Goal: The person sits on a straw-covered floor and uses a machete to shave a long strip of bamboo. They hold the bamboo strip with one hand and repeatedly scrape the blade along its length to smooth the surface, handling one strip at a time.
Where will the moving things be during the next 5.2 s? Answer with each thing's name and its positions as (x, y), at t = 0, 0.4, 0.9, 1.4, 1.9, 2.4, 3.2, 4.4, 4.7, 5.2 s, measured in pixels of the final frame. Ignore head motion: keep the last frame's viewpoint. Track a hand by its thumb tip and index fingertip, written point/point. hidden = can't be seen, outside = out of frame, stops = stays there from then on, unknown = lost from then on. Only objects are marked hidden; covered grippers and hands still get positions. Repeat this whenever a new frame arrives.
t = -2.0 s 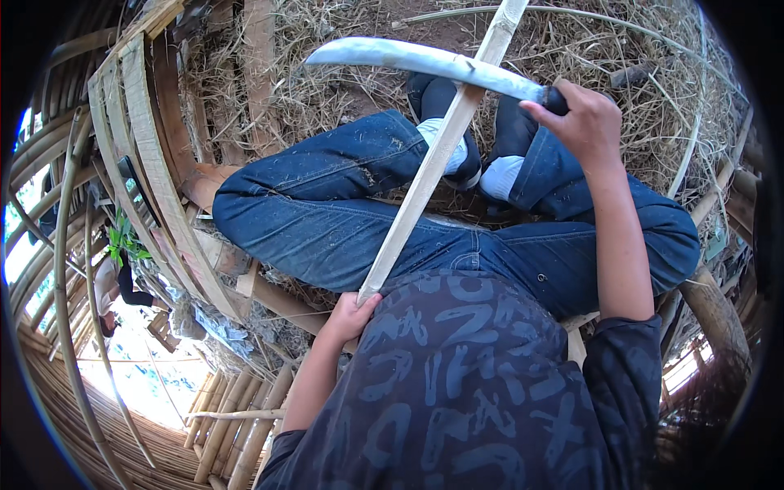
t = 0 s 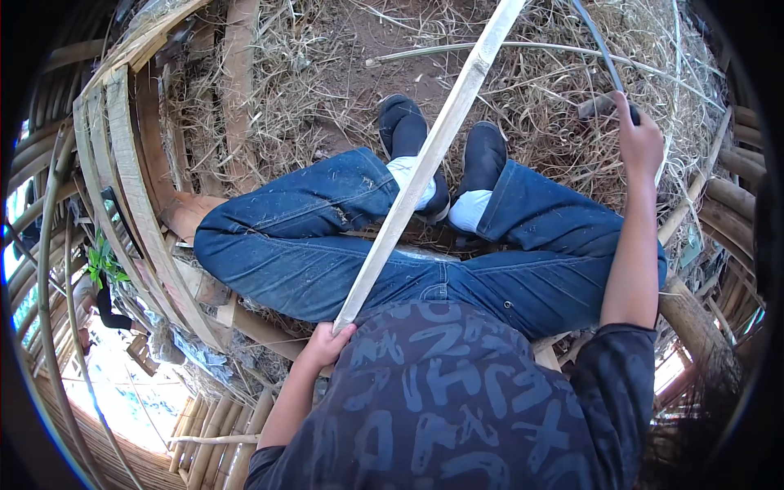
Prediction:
machete with black handle: (603, 49) (414, 101) (323, 278) (321, 327) (335, 302) (367, 227) (361, 236) (396, 128) (518, 63) (352, 235)
long bamboo strip: (431, 157) (429, 163) (415, 180) (423, 211) (428, 217) (429, 216) (427, 190) (421, 185) (417, 169) (401, 169)
left hand: (353, 327)/(351, 338) (355, 327)/(349, 338) (355, 324)/(351, 322) (379, 334)/(378, 321) (386, 338)/(383, 331) (386, 338)/(383, 331) (379, 337)/(375, 336) (374, 336)/(371, 332) (365, 334)/(362, 335) (353, 335)/(351, 334)
right hand: (610, 94)/(617, 116) (462, 171)/(478, 178) (391, 290)/(425, 263) (390, 335)/(427, 304) (411, 315)/(455, 292) (455, 267)/(501, 255) (456, 277)/(492, 255) (485, 177)/(526, 168) (546, 118)/(565, 131) (416, 246)/(455, 219)

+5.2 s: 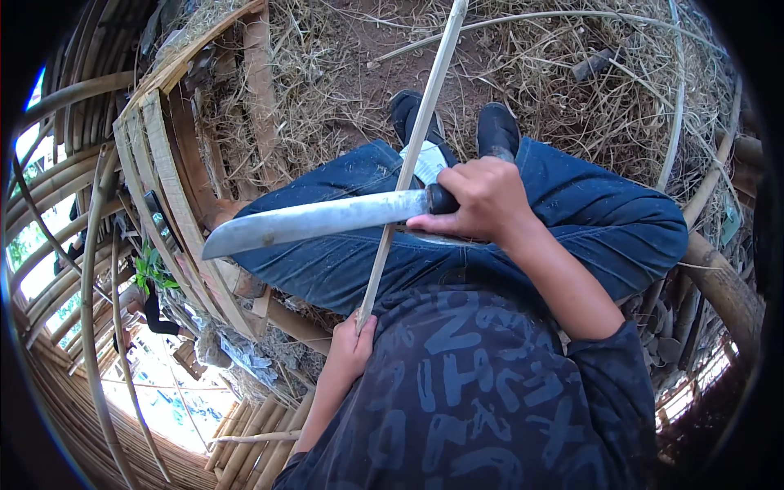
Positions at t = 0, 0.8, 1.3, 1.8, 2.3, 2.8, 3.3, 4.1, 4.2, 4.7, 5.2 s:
machete with black handle: (355, 212) (437, 38) (389, 148) (410, 72) (352, 208) (314, 315) (351, 280) (349, 323) (352, 317) (361, 307) (370, 290)
long bamboo strip: (412, 157) (429, 149) (421, 138) (418, 149) (420, 169) (416, 201) (432, 209) (436, 218) stops
left hand: (372, 318)/(371, 319) (374, 312)/(375, 310) (375, 313)/(377, 313) (375, 318)/(379, 319) (377, 320)/(386, 329) (372, 346)/(364, 369) (399, 342)/(391, 366) stops
right hand: (416, 220)/(455, 191) (496, 81)/(535, 80) (450, 155)/(491, 130) (477, 110)/(518, 108) (430, 240)/(464, 212) (391, 329)/(434, 290) (425, 297)/(474, 269) (418, 337)/(467, 309) (420, 331)/(471, 307) (428, 322)/(482, 297) (443, 305)/(495, 282)

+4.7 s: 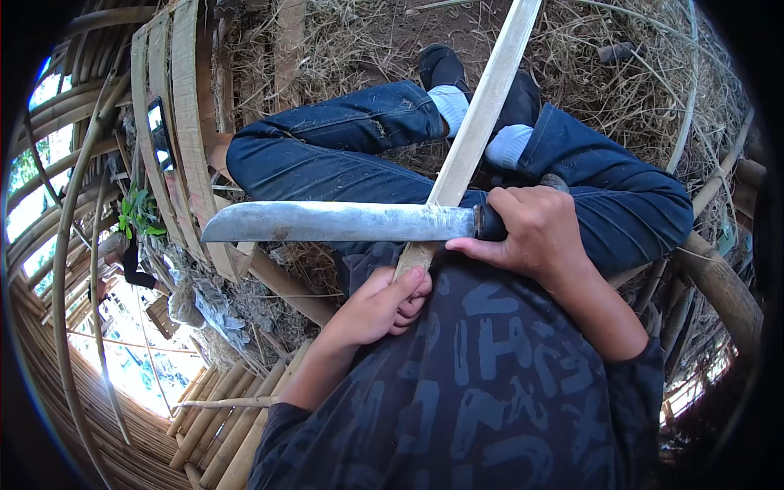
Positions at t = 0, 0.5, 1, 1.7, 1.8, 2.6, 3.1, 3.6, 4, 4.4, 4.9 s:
machete with black handle: (377, 222) (391, 204) (413, 137) (367, 198) (369, 199) (391, 173) (417, 128) (497, 39) (381, 136) (397, 104) (413, 93)
long bamboo strip: (473, 135) (472, 133) (467, 131) (467, 131) (466, 132) (468, 132) (467, 130) (464, 122) (461, 113) (464, 114) (469, 110)
left hand: (420, 264)/(408, 297) (418, 264)/(406, 296) (411, 266)/(399, 297) (418, 264)/(400, 297) (418, 262)/(401, 296) (418, 264)/(403, 295) (416, 263)/(402, 294) (411, 261)/(395, 294) stops
right hand: (453, 245)/(513, 224) (470, 229)/(528, 209) (512, 174)/(556, 170) (442, 228)/(499, 208) (442, 225)/(500, 205) (470, 197)/(523, 179) (503, 166)/(546, 153) (561, 112)/(580, 130) (454, 165)/(504, 157) (472, 138)/(524, 133) (489, 127)/(539, 122)

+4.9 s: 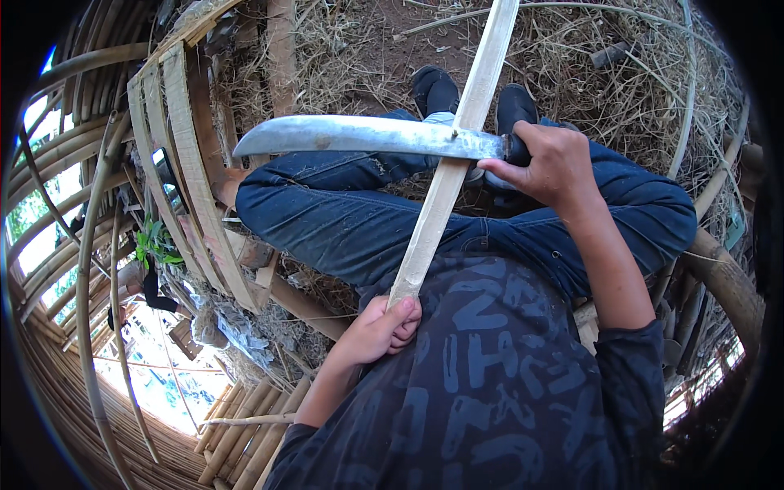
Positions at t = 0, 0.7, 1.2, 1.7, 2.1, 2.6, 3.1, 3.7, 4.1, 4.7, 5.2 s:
machete with black handle: (404, 136) (433, 77) (425, 65) (386, 120) (409, 77) outside (403, 83) (438, 52) outside (434, 77) (349, 272)
long bamboo strip: (461, 147) (460, 142) (453, 121) (454, 111) (456, 109) (466, 93) (458, 85) (462, 81) (482, 70) (479, 90) (486, 108)
left hand: (411, 295)/(400, 323) (407, 300)/(400, 326) (392, 298)/(379, 322) (395, 296)/(384, 319) (398, 295)/(388, 317) (393, 300)/(383, 320) (387, 298)/(377, 320) (395, 299)/(385, 318) (400, 300)/(389, 317) (413, 297)/(406, 314) (430, 301)/(440, 292)
right hand: (480, 165)/(531, 151) (519, 119)/(559, 117) (507, 127)/(543, 136) (457, 150)/(504, 139) (482, 108)/(529, 105) (536, 34)/(569, 56) (480, 114)/(522, 113) (505, 72)/(546, 73) (586, 43)/(595, 74) (504, 172)/(521, 179) (432, 281)/(461, 239)

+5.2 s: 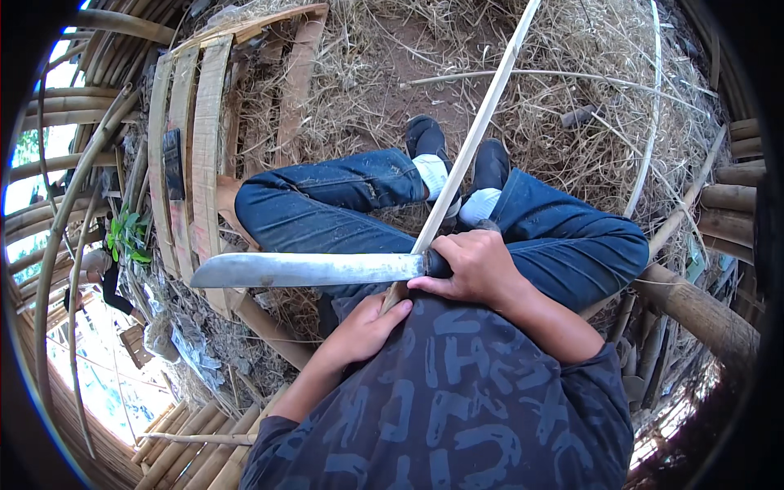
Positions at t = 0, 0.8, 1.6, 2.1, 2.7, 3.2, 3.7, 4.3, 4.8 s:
machete with black handle: (341, 268) (378, 181) (474, 95) (388, 158) (499, 46) (401, 117) (531, 42) (363, 204) (352, 275)
long bamboo strip: (470, 147) (458, 169) (464, 162) (456, 151) (464, 139) (456, 131) (469, 116) (475, 134) (474, 155)
left hand: (409, 304)/(416, 302) (411, 303)/(416, 306) (407, 303)/(400, 320) (400, 297)/(395, 312) (394, 299)/(391, 309) (388, 299)/(381, 315) (392, 298)/(390, 311) (400, 296)/(390, 296) (406, 303)/(402, 297)
right hand: (414, 282)/(440, 250) (447, 227)/(484, 220) (511, 159)/(526, 178) (454, 193)/(492, 189) (520, 87)/(543, 109) (464, 159)/(495, 163) (546, 85)/(556, 113) (443, 244)/(478, 235) (425, 294)/(468, 274)

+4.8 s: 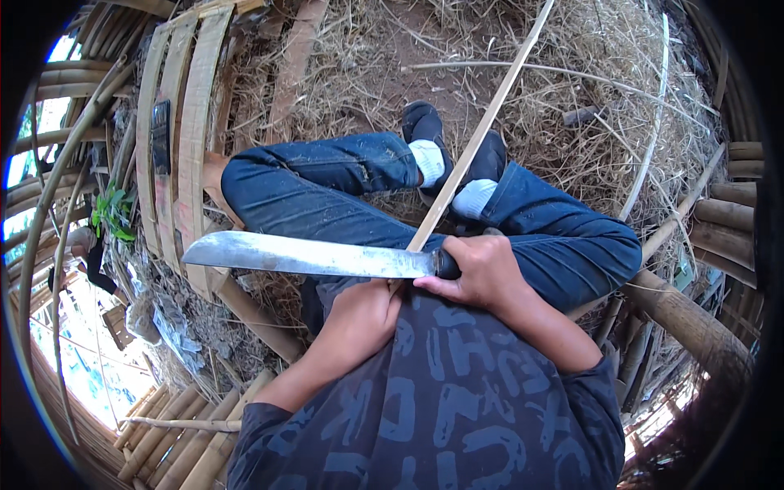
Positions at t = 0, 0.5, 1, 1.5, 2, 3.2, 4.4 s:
machete with black handle: (341, 260) (360, 221) (428, 133) (408, 137) (397, 140) (458, 83) (444, 69)
long bamboo strip: (475, 142) (459, 166) (457, 177) (457, 177) (451, 168) (481, 128) (494, 83)
left hand: (396, 292)/(392, 285) (398, 288)/(386, 284) (404, 288)/(393, 290) (403, 282)/(394, 283) (399, 280)/(391, 279) (399, 282)/(389, 283) (391, 274)/(381, 279)
right hand: (417, 283)/(461, 264) (435, 253)/(478, 237) (474, 203)/(503, 208) (469, 203)/(506, 200) (460, 201)/(498, 192) (503, 147)/(530, 160) (498, 110)/(533, 123)

